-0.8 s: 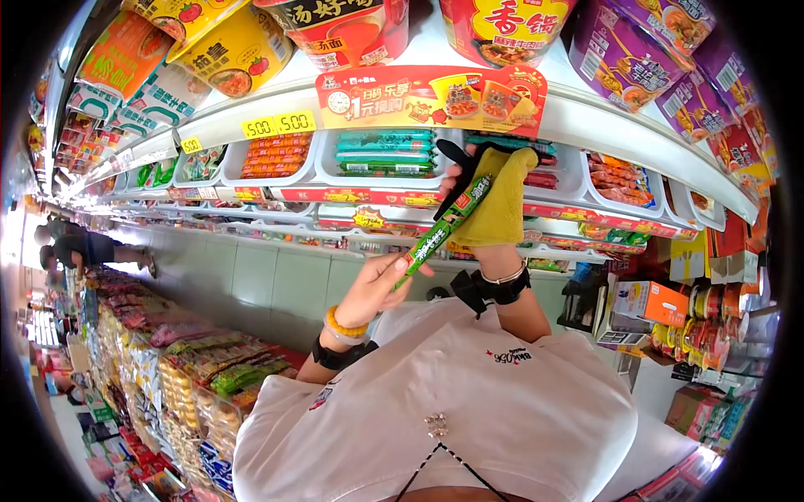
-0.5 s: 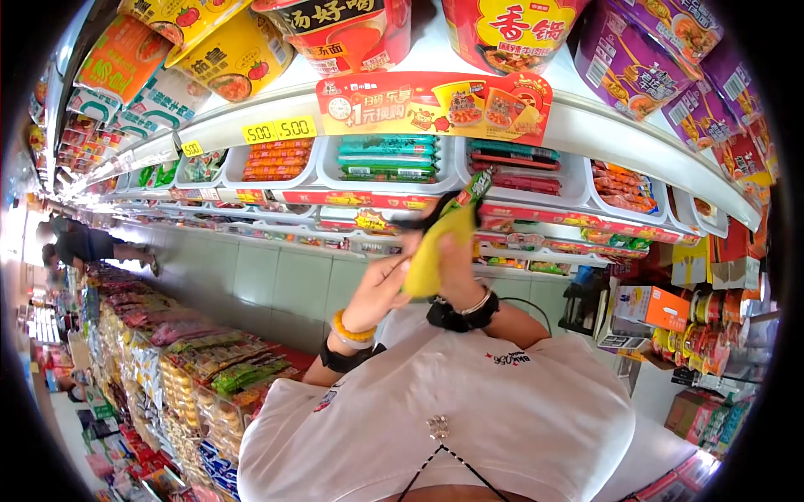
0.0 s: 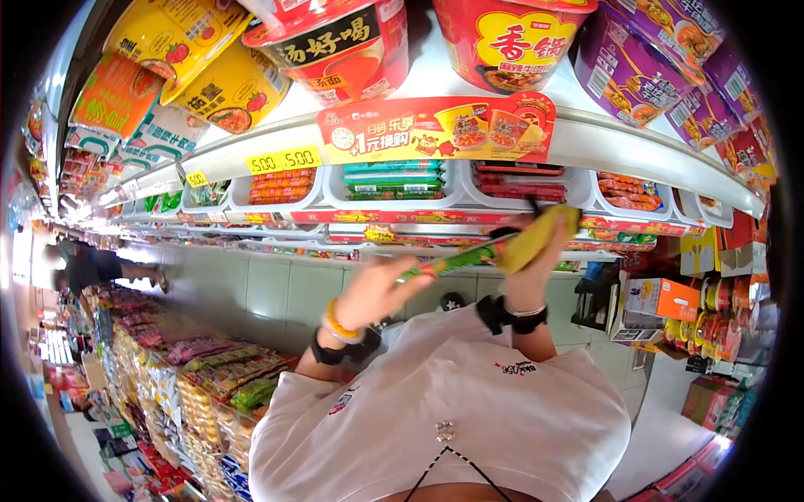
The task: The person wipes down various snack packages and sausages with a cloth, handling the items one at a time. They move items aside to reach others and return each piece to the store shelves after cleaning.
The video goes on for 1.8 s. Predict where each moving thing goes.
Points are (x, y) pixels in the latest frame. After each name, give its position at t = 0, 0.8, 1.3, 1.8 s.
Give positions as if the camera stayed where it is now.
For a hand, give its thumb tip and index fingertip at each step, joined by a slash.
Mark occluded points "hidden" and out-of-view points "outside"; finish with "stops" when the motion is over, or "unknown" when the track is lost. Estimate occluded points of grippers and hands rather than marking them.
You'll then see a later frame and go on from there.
green-wrapped sausage stick: (462, 260) (398, 190) hidden hidden
yellow and black cleaning cloth: (538, 235) (605, 270) (598, 268) (594, 262)
left hand: (424, 276)/(415, 274) (363, 192)/(344, 187) (379, 178)/(379, 166) (382, 189)/(383, 173)
right hand: (542, 225)/(538, 218) (635, 266)/(627, 253) (626, 261)/(620, 248) (621, 253)/(613, 242)

